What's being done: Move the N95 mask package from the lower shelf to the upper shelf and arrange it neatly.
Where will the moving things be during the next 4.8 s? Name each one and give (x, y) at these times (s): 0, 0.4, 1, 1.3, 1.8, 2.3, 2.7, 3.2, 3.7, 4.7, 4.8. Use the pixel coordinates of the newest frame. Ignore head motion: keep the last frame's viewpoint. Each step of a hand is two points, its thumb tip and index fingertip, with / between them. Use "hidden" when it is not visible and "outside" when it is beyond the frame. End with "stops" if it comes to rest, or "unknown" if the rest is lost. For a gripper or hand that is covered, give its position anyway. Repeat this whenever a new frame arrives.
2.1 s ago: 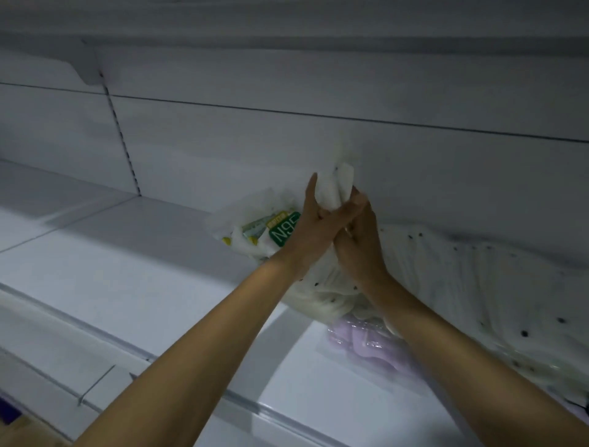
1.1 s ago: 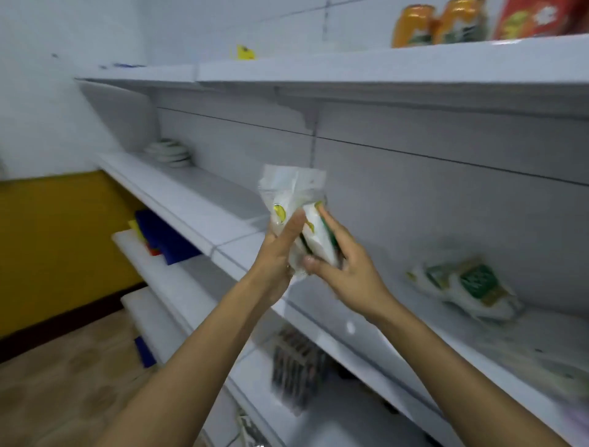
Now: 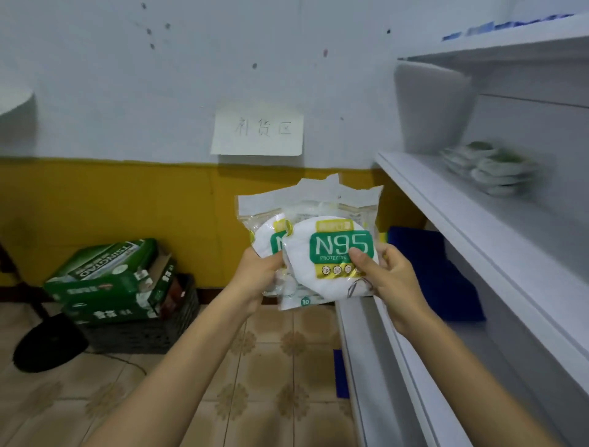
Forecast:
N95 mask package: (276, 240) (284, 206) (352, 167) (393, 146) (464, 129) (470, 136) (473, 140) (468, 134) hidden hidden hidden
N95 mask package: (331, 251) (320, 216) (400, 186) (442, 170) (532, 156) (537, 172) (529, 176) (534, 171) (534, 171) hidden hidden
left hand: (296, 250)/(297, 239) (293, 206)/(295, 196) (356, 168)/(362, 166) (395, 151)/(402, 147) (469, 131)/(471, 127) (477, 139)/(490, 143) (478, 147)/(487, 153) (475, 147)/(490, 143) (497, 193)/(537, 179) unknown
right hand: (349, 250)/(355, 245) (325, 205)/(329, 204) (396, 173)/(402, 170) (434, 157)/(442, 157) (509, 136)/(520, 138) (517, 147)/(551, 137) (493, 155)/(518, 156) (479, 141)/(505, 142) (466, 211)/(515, 227) unknown

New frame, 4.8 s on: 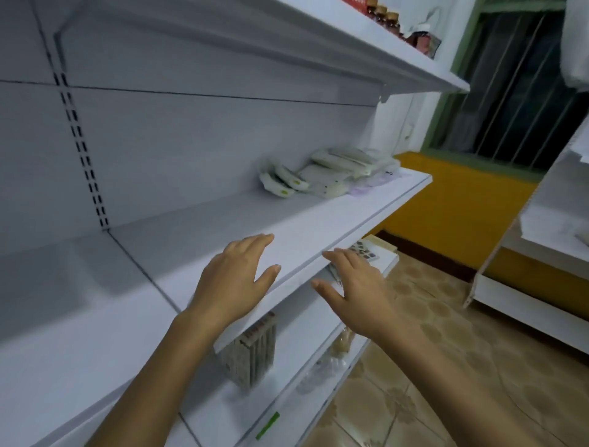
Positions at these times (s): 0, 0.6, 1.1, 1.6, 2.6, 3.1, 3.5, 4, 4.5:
N95 mask package: (274, 185) (274, 185) (278, 183) (291, 162) (265, 176) (285, 171) (263, 200) hidden hidden
N95 mask package: (291, 179) (291, 179) (294, 175) (309, 159) (284, 168) (304, 172) (290, 184) hidden hidden
left hand: (280, 257)/(274, 226) (300, 194)/(272, 189) (288, 191)/(265, 176) (315, 181)/(284, 168) (293, 176)/(273, 175) (300, 177)/(298, 171) (282, 206)/(263, 200) unknown
right hand: (311, 274)/(319, 245) (323, 210)/(321, 189) (285, 196)/(288, 168) (312, 161)/(297, 160) (298, 177)/(288, 176) (307, 154)/(307, 160) (301, 169)/(281, 171) unknown

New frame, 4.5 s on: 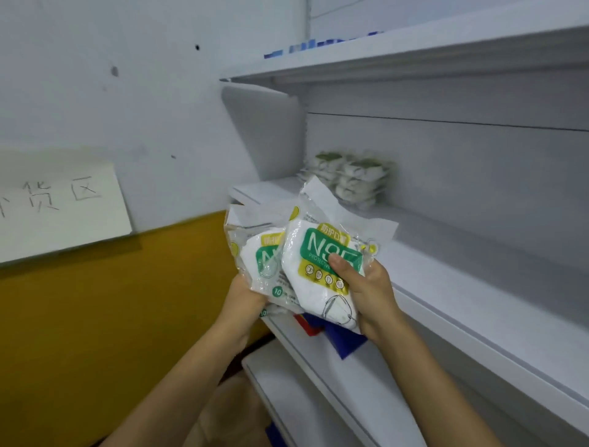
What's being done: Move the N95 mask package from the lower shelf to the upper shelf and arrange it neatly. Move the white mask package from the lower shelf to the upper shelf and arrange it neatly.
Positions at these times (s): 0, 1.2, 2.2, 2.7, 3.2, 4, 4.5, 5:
N95 mask package: (263, 260) (323, 146) (318, 147) (317, 147) (316, 143) hidden hidden hidden
N95 mask package: (328, 264) (363, 132) (353, 157) (347, 154) (347, 151) hidden hidden hidden
left hand: (282, 277)/(288, 272) (324, 146)/(315, 139) (329, 158)/(343, 158) (326, 172)/(335, 160) (343, 181)/(358, 168) outside unknown
right hand: (328, 259)/(330, 251) (374, 126)/(376, 133) (343, 160)/(369, 160) (342, 166)/(359, 167) (359, 183)/(384, 175) unknown

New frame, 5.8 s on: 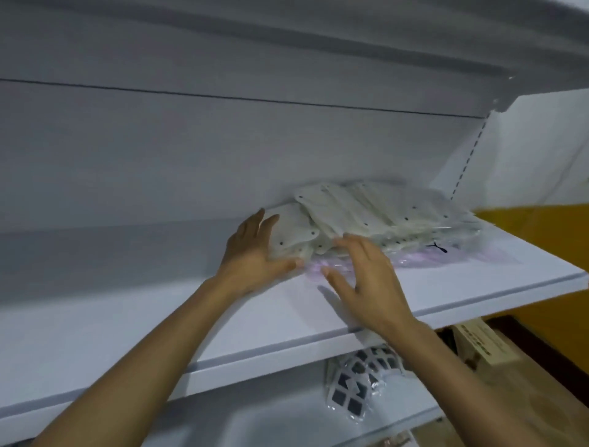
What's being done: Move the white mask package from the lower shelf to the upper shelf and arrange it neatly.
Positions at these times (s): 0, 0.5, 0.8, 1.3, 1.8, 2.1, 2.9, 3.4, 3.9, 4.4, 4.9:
white pleated mask package: (290, 230) (278, 243) (278, 239) (276, 239) (277, 238) (265, 234) (195, 244) (193, 251) (182, 255) (165, 251) outside
left hand: (303, 262)/(276, 214) (297, 276)/(275, 240) (291, 254)/(269, 244) (271, 230)/(267, 256) (275, 236)/(269, 260) (258, 243)/(268, 245) (163, 256)/(129, 238) (164, 257)/(120, 233) (153, 255)/(114, 241) (133, 259)/(98, 254) outside
right hand: (326, 267)/(331, 243) (283, 218)/(275, 215) (305, 210)/(293, 207) (305, 215)/(296, 207) (278, 210)/(273, 204) (269, 231)/(262, 205) (223, 227)/(249, 197) (221, 237)/(244, 204) (215, 250)/(229, 224) (214, 253)/(222, 242) outside

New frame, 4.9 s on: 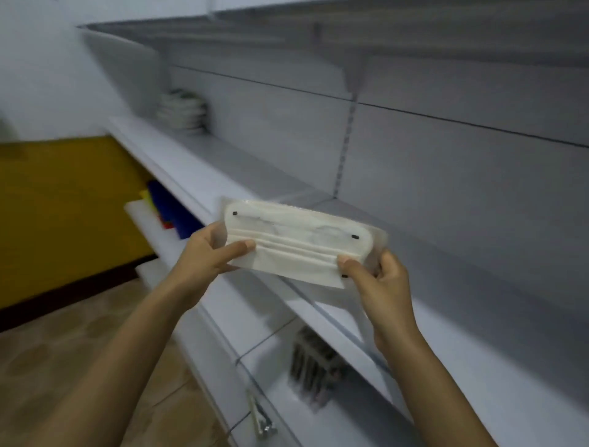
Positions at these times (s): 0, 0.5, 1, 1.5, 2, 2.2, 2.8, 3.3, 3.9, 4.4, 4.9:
white pleated mask package: (298, 243) (30, 183) (117, 138) (197, 142) (221, 147) stops
left hand: (237, 239)/(237, 229) outside (81, 129)/(81, 125) (176, 132)/(176, 131) (203, 143)/(210, 137) (204, 141)/(211, 137) (198, 138)/(210, 127) (177, 185)/(201, 160) (297, 301)/(341, 268) (532, 388)/(584, 352) outside
right hand: (327, 255)/(333, 240) (81, 189)/(78, 174) (144, 140)/(148, 135) (210, 145)/(214, 146) (229, 145)/(240, 147) (226, 141)/(236, 144) (210, 149)/(219, 149) (165, 200)/(191, 192) (273, 334)/(319, 349) outside outside

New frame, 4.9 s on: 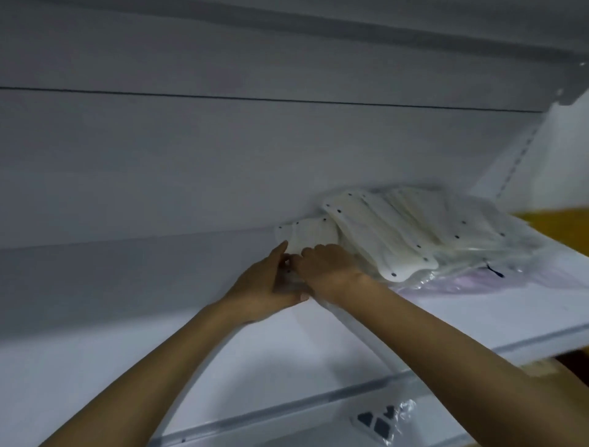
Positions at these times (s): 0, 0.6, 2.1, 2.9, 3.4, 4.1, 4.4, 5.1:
white pleated mask package: (308, 240) (306, 251) (227, 271) (207, 282) outside hidden outside outside
left hand: (315, 293)/(288, 237) (279, 280)/(260, 235) (127, 239)/(174, 254) (151, 297)/(143, 288) unknown
right hand: (304, 278)/(293, 257) (318, 281)/(294, 267) (276, 280)/(271, 257) (258, 277)/(260, 264) outside unknown

